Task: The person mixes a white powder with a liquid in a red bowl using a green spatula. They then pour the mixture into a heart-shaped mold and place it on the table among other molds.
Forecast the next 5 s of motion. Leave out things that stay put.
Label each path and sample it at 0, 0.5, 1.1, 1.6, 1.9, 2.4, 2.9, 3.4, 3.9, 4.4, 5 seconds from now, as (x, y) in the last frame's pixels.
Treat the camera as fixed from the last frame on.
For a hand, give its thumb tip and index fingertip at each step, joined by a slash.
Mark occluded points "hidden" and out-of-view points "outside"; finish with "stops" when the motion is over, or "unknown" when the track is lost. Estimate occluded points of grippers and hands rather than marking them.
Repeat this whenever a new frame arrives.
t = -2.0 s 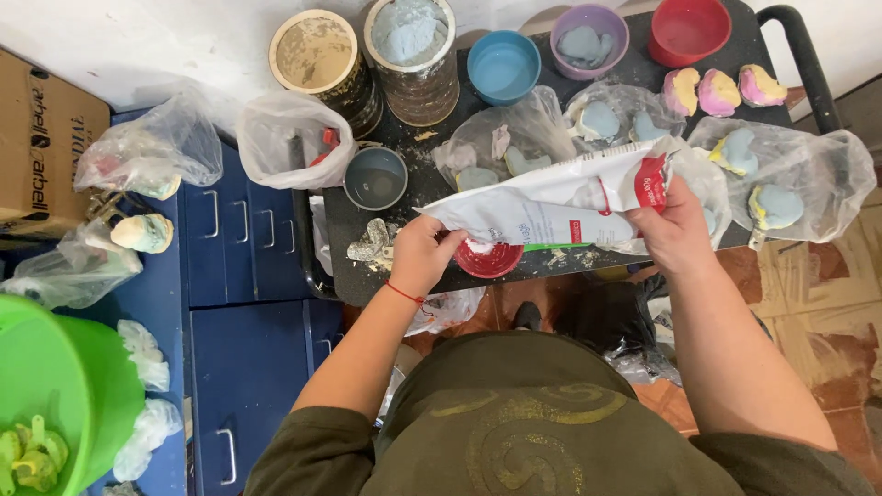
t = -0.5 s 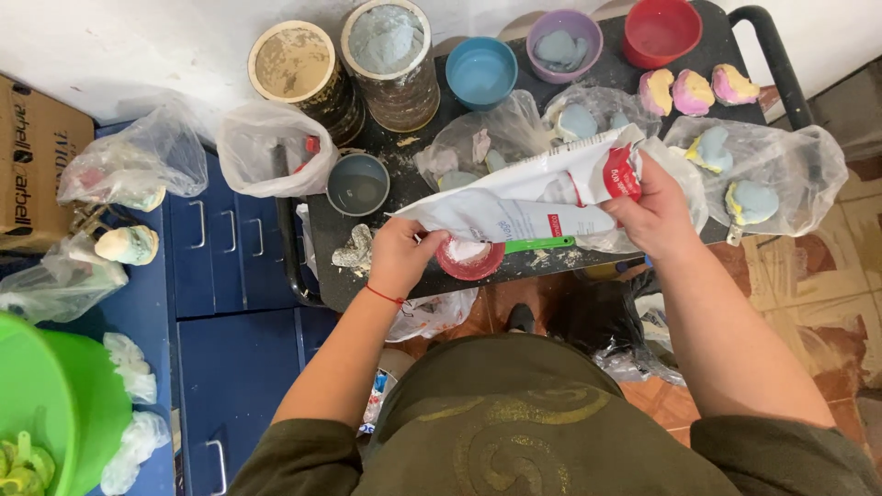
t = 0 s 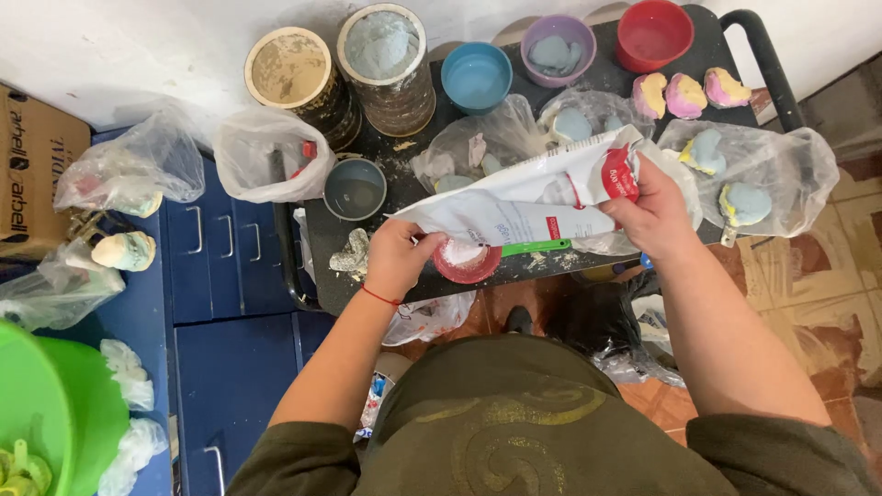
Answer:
white and red powder bag: (526, 197) (530, 194) (533, 192) (572, 219) (616, 238) (852, 32) outside outside outside stops
red mixing bowl: (467, 259) (467, 259) (467, 259) (467, 259) (467, 259) (467, 259) (467, 259) (467, 259) (467, 259) (459, 251) (396, 260)
left hand: (443, 238)/(434, 240) (444, 238)/(434, 239) (444, 235)/(432, 235) (473, 210)/(461, 199) (623, 178)/(629, 170) outside outside outside (488, 127)/(498, 91) (428, 256)/(427, 245) (363, 278)/(374, 255)
right hand: (602, 199)/(607, 173) (608, 198)/(611, 171) (612, 195)/(619, 173) (612, 258)/(622, 225) (581, 300)/(579, 289) (697, 319)/(685, 301) (782, 311)/(763, 298) (776, 258)/(765, 243) (561, 246)/(542, 241) (487, 239)/(476, 242) (482, 120)/(493, 107)

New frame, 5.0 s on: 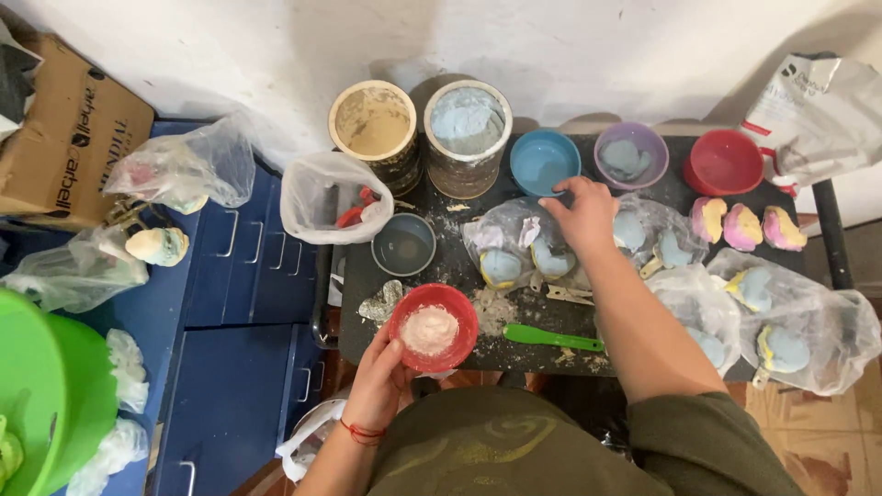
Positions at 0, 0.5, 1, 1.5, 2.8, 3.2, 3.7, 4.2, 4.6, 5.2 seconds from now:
red mixing bowl: (433, 328) (465, 295) (530, 307) (547, 326) (440, 354) (423, 347) (487, 335) (518, 342) (513, 342) (503, 347)
blue bowl: (544, 163) (594, 190) (627, 306) (635, 324) (553, 146) (548, 153) stops
green spatula: (551, 338) (551, 338) (551, 338) (551, 338) (551, 338) (551, 338) (586, 311) (515, 338) (513, 333) (498, 334)
left hand: (399, 343)/(409, 314) (432, 306)/(442, 279) (502, 316)/(505, 289) (518, 332)/(524, 300) (391, 347)/(427, 327) (398, 374)/(414, 328) (477, 353)/(491, 309) (489, 311)/(528, 305) (480, 310)/(522, 307) (473, 306)/(517, 309)
right hand: (542, 201)/(555, 191) (602, 247)/(627, 227) (649, 363)/(676, 341) (659, 371)/(687, 363) (540, 178)/(560, 174) (558, 277)/(567, 262) (590, 329)/(590, 320) (561, 337)/(561, 346) (553, 334)/(551, 343) (540, 332)/(539, 340)

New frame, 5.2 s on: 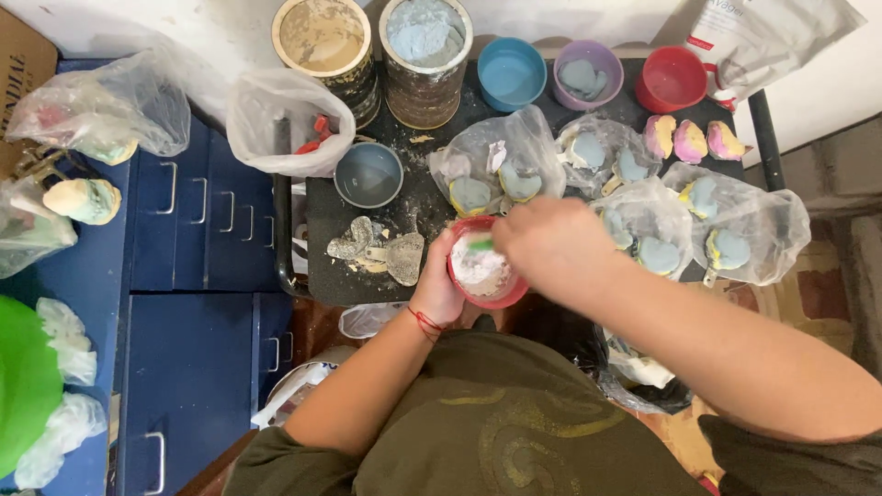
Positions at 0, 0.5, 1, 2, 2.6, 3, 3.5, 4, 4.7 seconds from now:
red mixing bowl: (485, 263) (479, 254) (482, 254) (482, 252) (474, 241) (493, 251) (477, 238) (469, 237) (465, 238)
green spatula: (481, 244) (493, 257) (499, 253) (509, 245) (504, 257) (515, 219) (498, 228) (494, 273) (497, 231)
left hand: (452, 224)/(495, 225) (450, 219)/(489, 220) (465, 215)/(500, 223) (465, 211)/(483, 216) (457, 217)/(464, 198) (489, 225)/(489, 207) (454, 220)/(459, 193) (455, 219)/(459, 191) (458, 228)/(459, 189)
right hand: (522, 237)/(521, 245) (528, 247)/(528, 256) (513, 254)/(514, 261) (529, 252)/(549, 251) (530, 259)/(542, 267) (534, 228)/(551, 227) (509, 243)/(508, 235) (501, 290)/(481, 259) (525, 245)/(524, 234)

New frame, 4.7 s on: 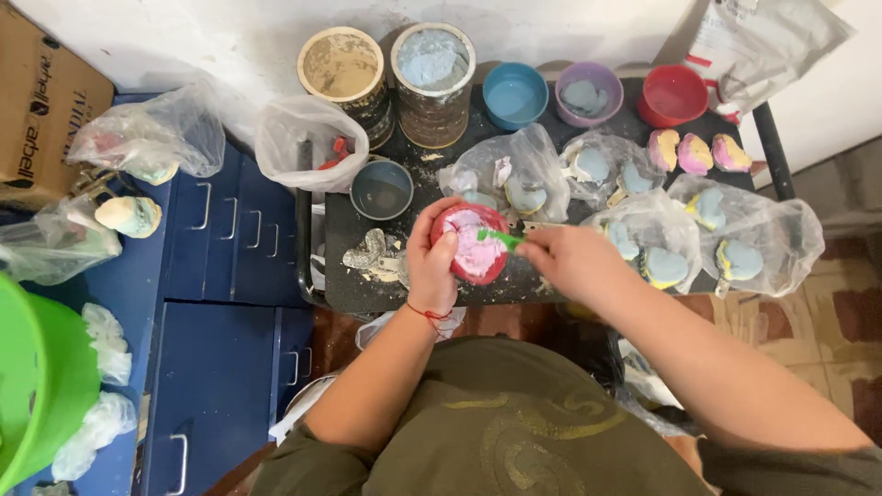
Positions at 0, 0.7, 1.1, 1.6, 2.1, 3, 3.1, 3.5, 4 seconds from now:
red mixing bowl: (470, 244) (503, 253) (469, 224) (465, 215) (469, 213) (501, 243) (503, 230) (472, 218) (473, 212)
green spatula: (500, 238) (504, 215) (478, 269) (480, 270) (481, 247) (520, 208) (521, 192) (482, 265) (480, 256)
left hand: (463, 234)/(464, 199) (485, 229)/(487, 217) (445, 231)/(431, 195) (457, 207)/(441, 185) (464, 211)/(452, 166) (482, 220)/(495, 201) (492, 214)/(484, 195) (455, 232)/(435, 192) (471, 202)/(449, 176)
right hand: (527, 252)/(528, 242) (541, 220)/(531, 202) (489, 277)/(481, 282) (485, 290)/(475, 257) (502, 254)/(501, 243) (545, 202)/(529, 188) (555, 200)/(541, 179) (490, 275)/(480, 278) (497, 288)/(485, 251)

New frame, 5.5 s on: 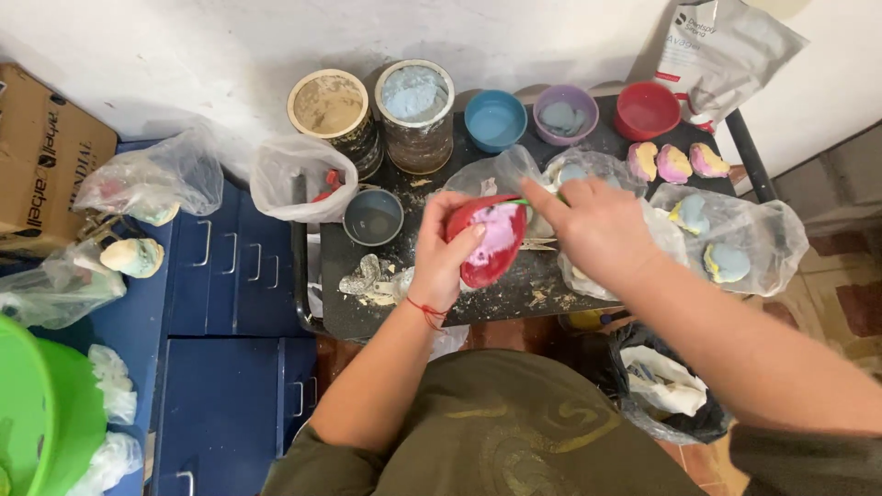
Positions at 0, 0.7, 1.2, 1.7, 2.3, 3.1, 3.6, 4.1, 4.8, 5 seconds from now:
red mixing bowl: (488, 240) (481, 236) (480, 240) (505, 256) (516, 252) (506, 239) (499, 234) (479, 228) (497, 284) (497, 289)
green spatula: (518, 203) (518, 233) (519, 260) (525, 224) (538, 214) (502, 251) (509, 220) (496, 248) (552, 285) (555, 279)
left hand: (484, 228)/(468, 203) (446, 216)/(455, 206) (457, 219)/(457, 206) (510, 240)/(507, 210) (509, 236)/(507, 214) (486, 222)/(495, 190) (485, 218)/(489, 186) (476, 225)/(469, 191) (473, 261)/(481, 244) (426, 272)/(438, 258)
right hand: (545, 215)/(524, 191) (546, 242)/(520, 227) (546, 272)/(537, 261) (559, 225)/(539, 209) (565, 221)/(559, 206) (551, 268)/(534, 251) (555, 254)/(532, 234) (516, 278)/(514, 258) (560, 293)/(540, 285) (562, 293)/(542, 288)

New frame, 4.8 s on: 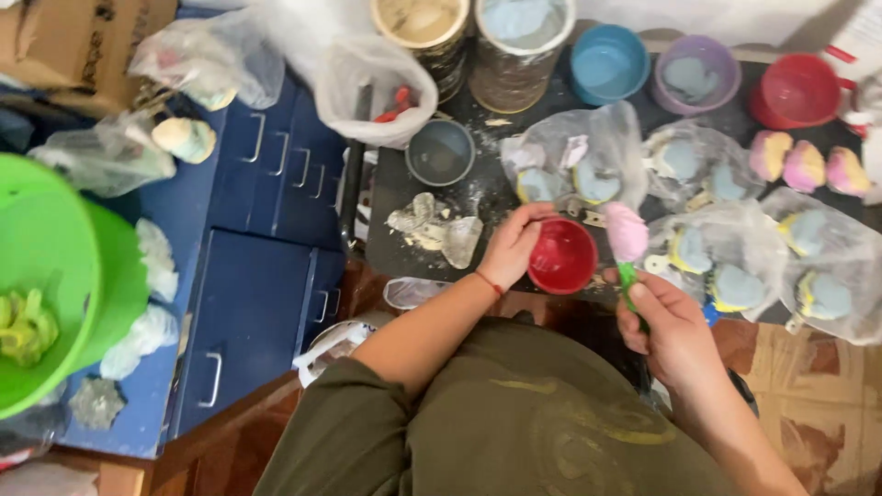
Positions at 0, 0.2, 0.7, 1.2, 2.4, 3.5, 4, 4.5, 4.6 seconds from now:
green spatula: (628, 276) (633, 270) (621, 270) (651, 254) (711, 266) (673, 239) (685, 238) (681, 253) (645, 259)
heart-shaped metal mold tray: (460, 241) (464, 244) (472, 251) (559, 224) (694, 267) (681, 233) (671, 253) (672, 226) (645, 205)
left hand: (538, 224)/(553, 208) (486, 225)/(503, 213) (443, 255)/(459, 230) (523, 236)/(530, 234) (624, 268)/(636, 267) (612, 225)/(617, 235) (607, 244)/(626, 238) (608, 221)/(626, 223) (588, 213)/(598, 215)
right hand: (635, 287)/(613, 272) (637, 287)/(612, 275) (628, 288)/(608, 274) (661, 278)/(657, 242) (743, 298)/(756, 276) (704, 278)/(714, 246) (685, 278)/(717, 242) (657, 293)/(692, 244) (632, 293)/(661, 248)

